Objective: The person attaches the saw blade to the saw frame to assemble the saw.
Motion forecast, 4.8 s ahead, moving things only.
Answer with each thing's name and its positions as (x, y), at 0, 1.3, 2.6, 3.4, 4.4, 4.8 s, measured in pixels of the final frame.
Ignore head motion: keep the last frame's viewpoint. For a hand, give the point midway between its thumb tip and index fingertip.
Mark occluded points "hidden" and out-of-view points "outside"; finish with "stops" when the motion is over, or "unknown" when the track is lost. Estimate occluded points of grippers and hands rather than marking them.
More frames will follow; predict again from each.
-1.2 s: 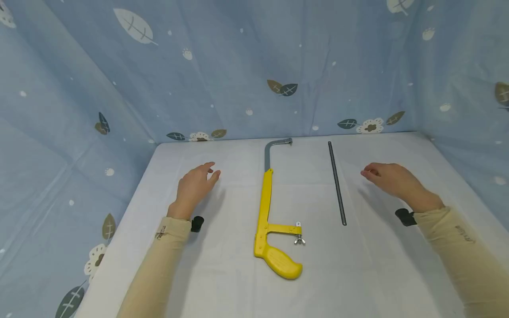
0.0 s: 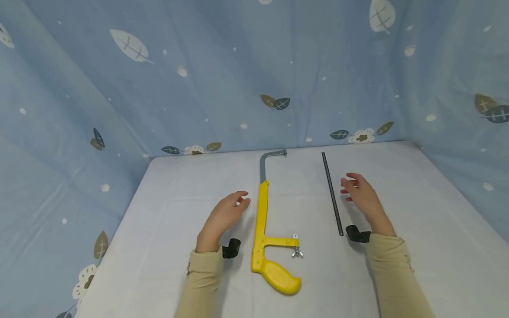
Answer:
dark metal saw blade: (332, 193) (326, 194) (322, 200) (317, 193) (294, 190) (290, 193)
left hand: (248, 199) (261, 218) stops
right hand: (345, 178) (333, 203) (330, 209) (323, 203) (295, 196) (291, 198)

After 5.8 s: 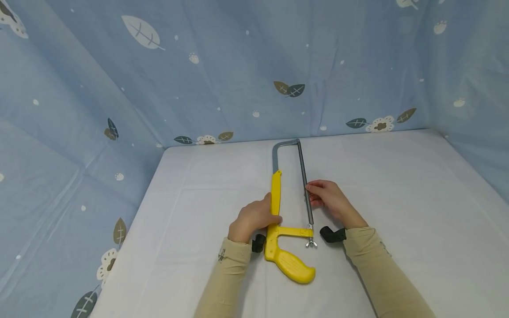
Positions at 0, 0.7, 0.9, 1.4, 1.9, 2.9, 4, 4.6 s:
right hand: (305, 187) (305, 185) (305, 186) (304, 190) (305, 190) (309, 180) (315, 245) (315, 251)

